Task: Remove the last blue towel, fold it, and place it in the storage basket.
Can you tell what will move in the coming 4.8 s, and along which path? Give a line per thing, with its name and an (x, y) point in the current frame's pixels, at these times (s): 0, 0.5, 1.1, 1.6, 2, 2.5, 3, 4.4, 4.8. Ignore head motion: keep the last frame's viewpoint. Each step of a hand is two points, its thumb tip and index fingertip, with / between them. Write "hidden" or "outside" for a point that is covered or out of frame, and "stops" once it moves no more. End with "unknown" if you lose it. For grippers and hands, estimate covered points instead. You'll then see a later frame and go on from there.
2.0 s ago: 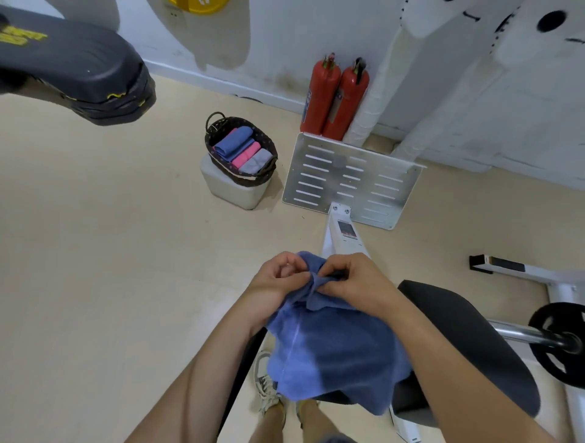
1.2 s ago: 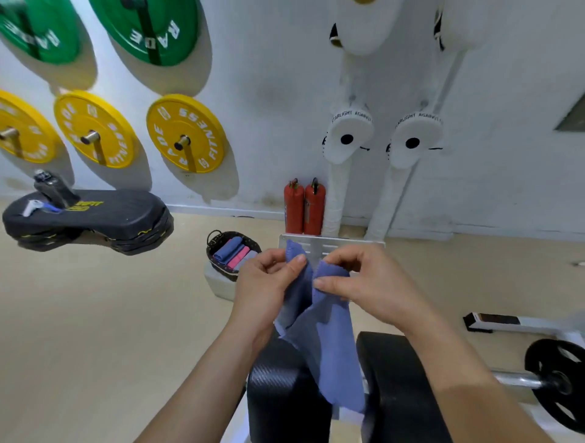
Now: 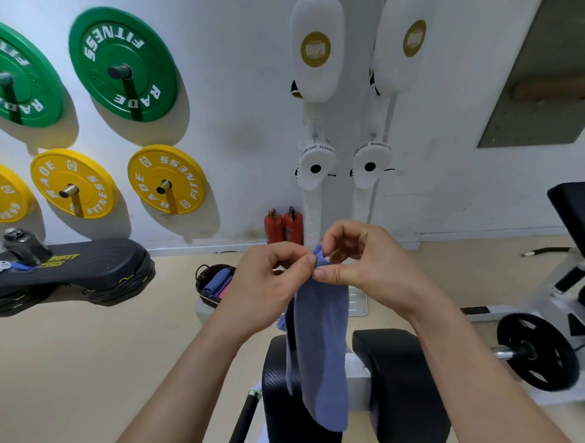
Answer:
blue towel: (320, 343) (314, 321) (342, 289) (344, 285) (330, 272) (310, 307) (311, 339) (304, 353) (303, 375)
left hand: (311, 255)/(324, 269) (318, 246)/(318, 235) (331, 251)/(341, 238) (348, 270)/(344, 277) (292, 294)/(276, 303) (281, 327)/(272, 340) (279, 356)/(279, 341) (255, 366)/(261, 358) (268, 340)/(265, 338)
right hand: (309, 277)/(325, 259) (319, 242)/(323, 241) (342, 228)/(346, 225) (340, 226)/(343, 223) (369, 208)/(371, 205) (375, 299)/(375, 296) (381, 333)/(373, 332) (341, 306)/(332, 298) (335, 313)/(330, 307)

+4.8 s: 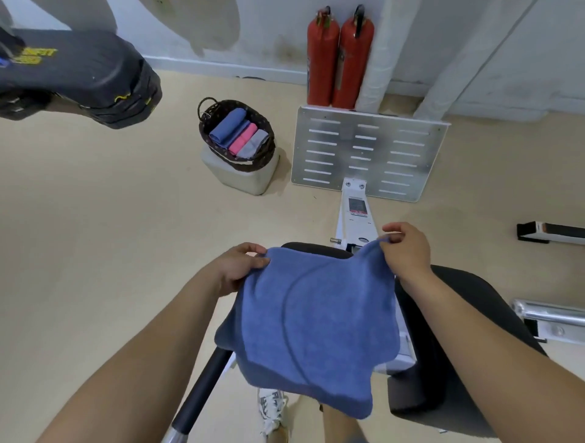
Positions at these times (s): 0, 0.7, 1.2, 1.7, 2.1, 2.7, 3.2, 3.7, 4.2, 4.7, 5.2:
blue towel: (311, 324) (307, 316) (306, 326) (306, 332) (306, 335) (301, 381) (308, 409) outside hidden hidden hidden
left hand: (269, 263)/(267, 256) (258, 257)/(253, 235) (252, 367)/(250, 379) (244, 357)/(246, 350) (225, 353)/(224, 347) outside/(206, 419) (193, 442)/outside outside unknown
right hand: (387, 243)/(381, 230) (364, 276)/(356, 262) (331, 393)/(327, 376) (364, 386)/(343, 391) (366, 395)/(369, 389) (413, 430)/(406, 431) outside/(448, 440) outside unknown

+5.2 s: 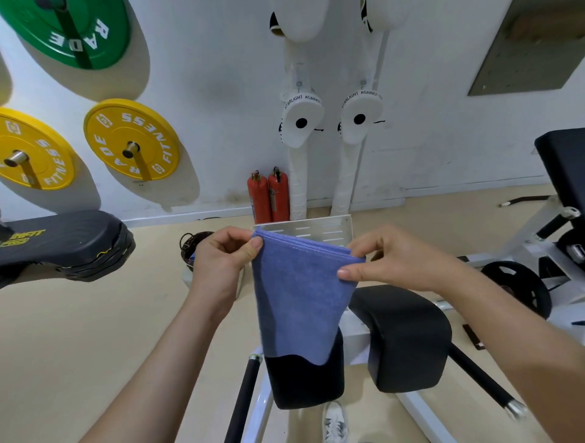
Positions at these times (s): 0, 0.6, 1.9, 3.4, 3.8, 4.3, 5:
blue towel: (300, 294) (302, 216) (300, 337) (294, 321) (295, 315) (296, 320) (297, 322)
left hand: (258, 241)/(257, 243) (269, 227)/(276, 216) (283, 402)/(306, 394) (278, 310)/(271, 313) (279, 291)/(272, 296) (285, 303)/(279, 306) (288, 301)/(282, 301)
right hand: (337, 275)/(349, 284) (332, 224)/(337, 227) (343, 396)/(326, 385) (309, 301)/(314, 304) (308, 289)/(312, 295) (307, 300)/(304, 300) (307, 299)/(305, 301)

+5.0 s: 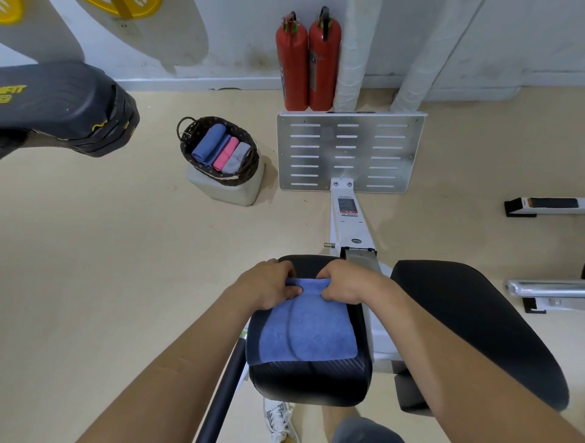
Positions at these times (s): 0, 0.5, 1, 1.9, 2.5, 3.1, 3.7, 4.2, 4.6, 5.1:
blue towel: (307, 324) (306, 316) (303, 307) (304, 339) (307, 344) (312, 329) (308, 327) (308, 316) outside hidden
left hand: (299, 286)/(292, 277) (296, 278)/(287, 271) (281, 357)/(300, 321) (291, 368)/(300, 360) (288, 348)/(284, 347) (279, 314)/(279, 293) (280, 341)/(286, 331) (290, 333)/(285, 316) outside/(196, 432) unknown
right hand: (329, 292)/(324, 296) (330, 275)/(322, 267) (336, 369)/(320, 329) (339, 376)/(333, 371) (330, 350)/(332, 346) (329, 313)/(333, 302) (325, 350)/(322, 325) (329, 308)/(328, 286) outside/(204, 371) unknown

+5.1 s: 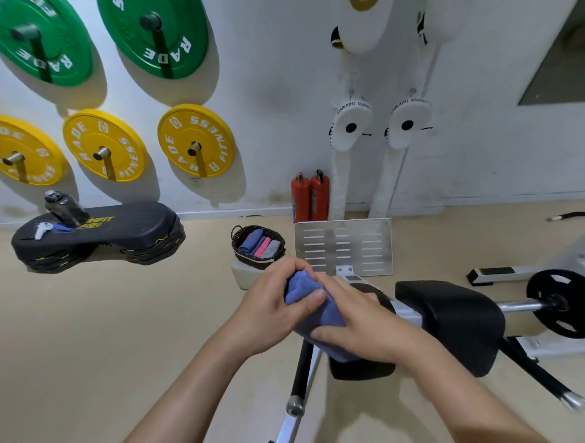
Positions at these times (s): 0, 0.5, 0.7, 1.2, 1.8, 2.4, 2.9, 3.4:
blue towel: (315, 312) (271, 339) (204, 313) (144, 233) (231, 204) (263, 242) stops
left hand: (324, 290)/(315, 279) (238, 286)/(246, 298) (187, 262)/(194, 275) (141, 210)/(146, 199) (210, 189)/(217, 187) (247, 240)/(257, 232) (260, 245)/(266, 231) (252, 247)/(261, 232)
right hand: (306, 326)/(300, 272) (267, 318)/(259, 321) (191, 301)/(198, 296) (149, 226)/(151, 220) (237, 204)/(236, 200) (268, 241)/(268, 240) (269, 242)/(272, 242) (261, 249)/(270, 234)

